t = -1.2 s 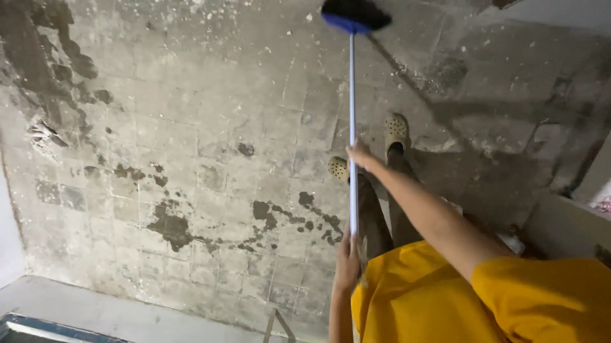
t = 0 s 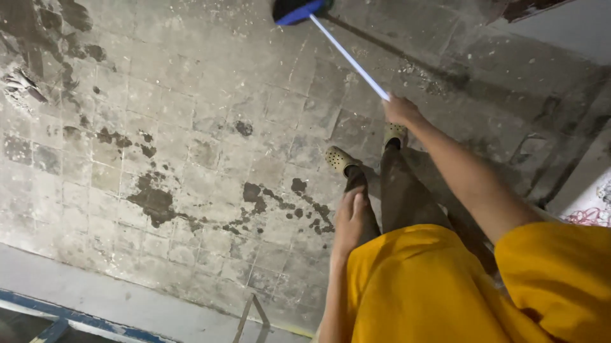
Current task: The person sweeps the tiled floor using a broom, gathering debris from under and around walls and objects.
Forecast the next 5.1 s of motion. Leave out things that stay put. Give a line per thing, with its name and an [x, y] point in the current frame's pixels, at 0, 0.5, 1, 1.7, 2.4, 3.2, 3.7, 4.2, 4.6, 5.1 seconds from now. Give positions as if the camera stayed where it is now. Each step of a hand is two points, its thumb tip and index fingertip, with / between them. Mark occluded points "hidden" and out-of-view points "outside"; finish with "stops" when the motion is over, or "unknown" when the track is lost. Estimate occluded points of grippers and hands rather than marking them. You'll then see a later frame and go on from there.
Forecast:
blue broom with black bristles: [361, 71] [406, 122] [447, 117] [473, 129] [436, 69] [452, 85] [521, 152] [488, 117] [493, 117] [589, 154]
left hand: [359, 196]/[360, 186] [372, 187]/[366, 171] [449, 146]/[450, 132] [471, 170]/[475, 156] [430, 105]/[430, 100] [434, 141]/[439, 127] [493, 200]/[489, 187] [459, 148]/[460, 141] [479, 144]/[480, 136] [540, 182]/[548, 172]
right hand: [382, 101]/[388, 95] [430, 158]/[428, 156] [549, 199]/[514, 185] outside [533, 202]/[527, 211] [553, 207]/[545, 209] outside outside outside outside

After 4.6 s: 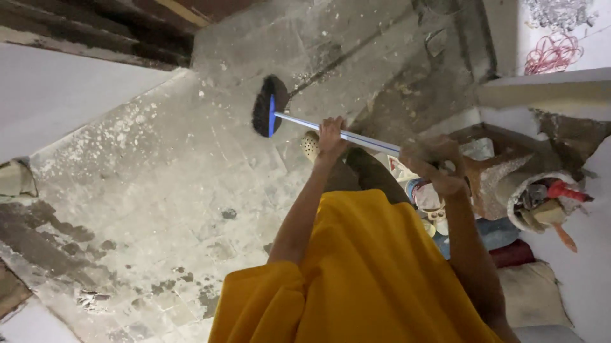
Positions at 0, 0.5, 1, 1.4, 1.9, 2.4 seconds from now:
blue broom with black bristles: [314, 127] [391, 98] [501, 39] [544, 88] [468, 92] [399, 99]
left hand: [347, 126]/[343, 120] [410, 117]/[408, 105] [515, 105]/[520, 76] [523, 150]/[542, 124] [449, 134]/[449, 130] [370, 136]/[367, 139]
right hand: [414, 161]/[413, 159] [585, 161]/[587, 164] outside [566, 193]/[556, 183] [449, 127]/[440, 122] [360, 112]/[355, 120]

